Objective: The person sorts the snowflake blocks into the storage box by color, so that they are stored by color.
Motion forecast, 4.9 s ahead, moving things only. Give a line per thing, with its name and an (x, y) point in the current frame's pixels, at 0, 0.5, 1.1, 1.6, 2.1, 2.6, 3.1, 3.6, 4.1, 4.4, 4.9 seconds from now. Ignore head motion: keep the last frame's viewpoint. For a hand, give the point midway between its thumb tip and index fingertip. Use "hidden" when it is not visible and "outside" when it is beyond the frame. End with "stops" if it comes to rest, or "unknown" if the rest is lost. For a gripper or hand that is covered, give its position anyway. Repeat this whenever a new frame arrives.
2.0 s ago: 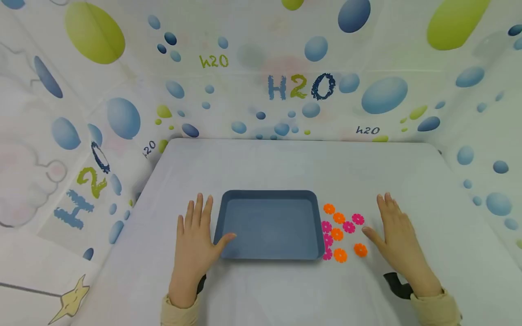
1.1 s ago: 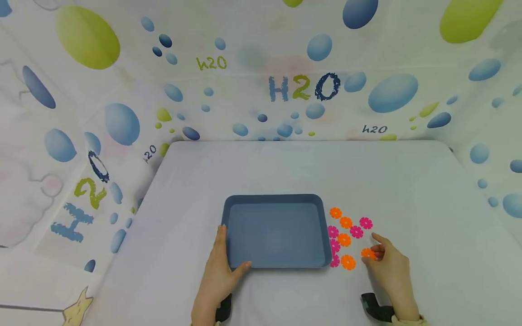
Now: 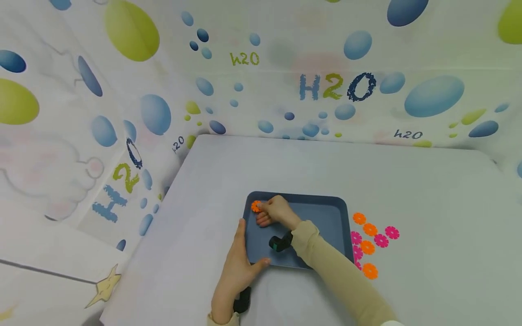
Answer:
orange snowflake block: (359, 218) (359, 218) (359, 218) (359, 218) (362, 223) (372, 213) (333, 192) (272, 202) (272, 210) stops
right hand: (251, 209) (259, 204) (356, 200) (353, 212) (351, 222) (365, 208) (327, 190) (269, 203) (268, 211) (282, 202) (349, 201)

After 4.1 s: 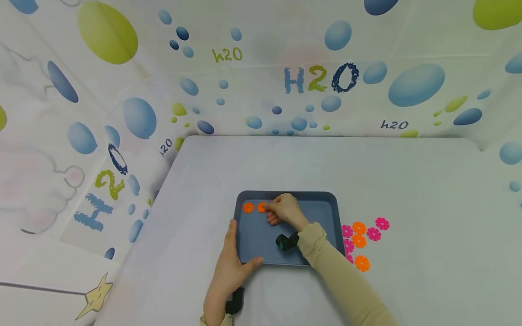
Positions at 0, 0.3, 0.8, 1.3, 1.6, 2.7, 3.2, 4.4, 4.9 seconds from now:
orange snowflake block: (359, 227) (359, 227) (359, 227) (359, 227) (368, 225) (300, 194) (279, 204) stops
right hand: (259, 209) (272, 199) (338, 194) (354, 221) (357, 221) (295, 195) (275, 207) (356, 227) (353, 236)

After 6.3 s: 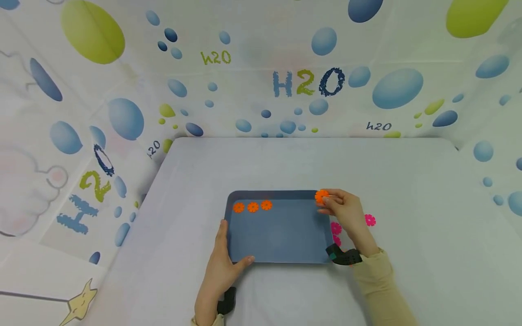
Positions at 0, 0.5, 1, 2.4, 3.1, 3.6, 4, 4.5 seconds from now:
orange snowflake block: (322, 197) (285, 204) (282, 206) stops
orange snowflake block: (354, 256) (354, 256) (354, 256) (354, 256) (354, 256) (355, 256) (357, 257) (354, 236)
right hand: (316, 195) (280, 202) (278, 207) (322, 198) (341, 243) (341, 248) (341, 256) (341, 225)

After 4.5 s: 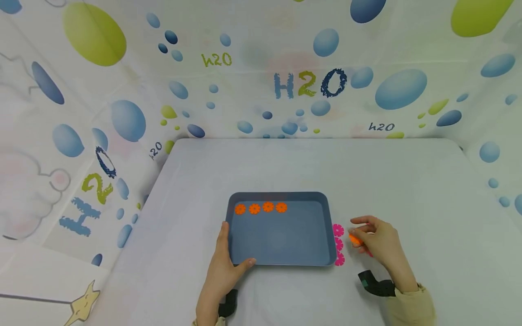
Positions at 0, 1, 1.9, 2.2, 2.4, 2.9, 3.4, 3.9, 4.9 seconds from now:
orange snowflake block: (356, 239) (300, 205) (297, 207) stops
pink snowflake block: (373, 221) (373, 221) (373, 221) (373, 221) (373, 221) (373, 224) (373, 227) (375, 227) (305, 209)
right hand: (343, 227) (292, 199) (293, 203) (296, 202) (306, 199) (348, 201) (363, 221) (364, 225) (294, 199)

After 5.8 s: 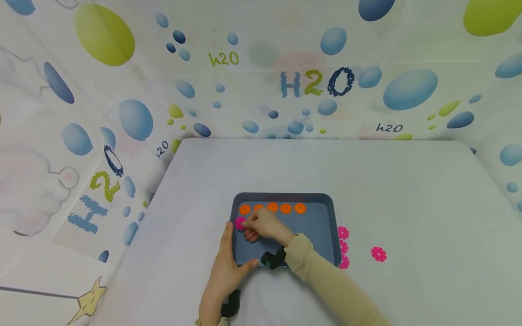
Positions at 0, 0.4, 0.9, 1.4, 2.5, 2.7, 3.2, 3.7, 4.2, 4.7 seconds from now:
pink snowflake block: (343, 233) (343, 233) (343, 233) (343, 233) (343, 235) (345, 235) (350, 228) (321, 201) (267, 208) (256, 222)
right hand: (237, 228) (236, 227) (249, 217) (316, 197) (336, 228) (337, 232) (342, 228) (314, 200) (262, 209) (251, 224)

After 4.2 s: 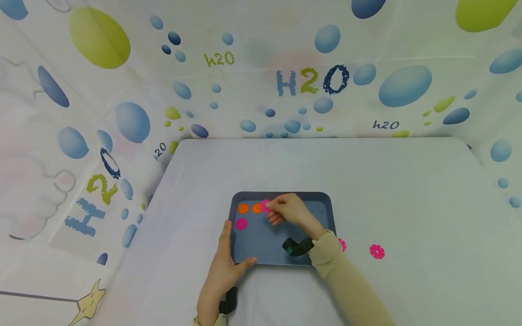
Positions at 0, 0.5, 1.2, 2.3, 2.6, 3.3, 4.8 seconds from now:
pink snowflake block: (266, 206) (255, 222) (255, 225) (259, 222) stops
pink snowflake block: (343, 245) (343, 245) (343, 245) (343, 245) (343, 245) (345, 239) (282, 205)
right hand: (261, 208) (250, 223) (253, 225) (336, 213) (337, 224) (335, 236) (278, 208)

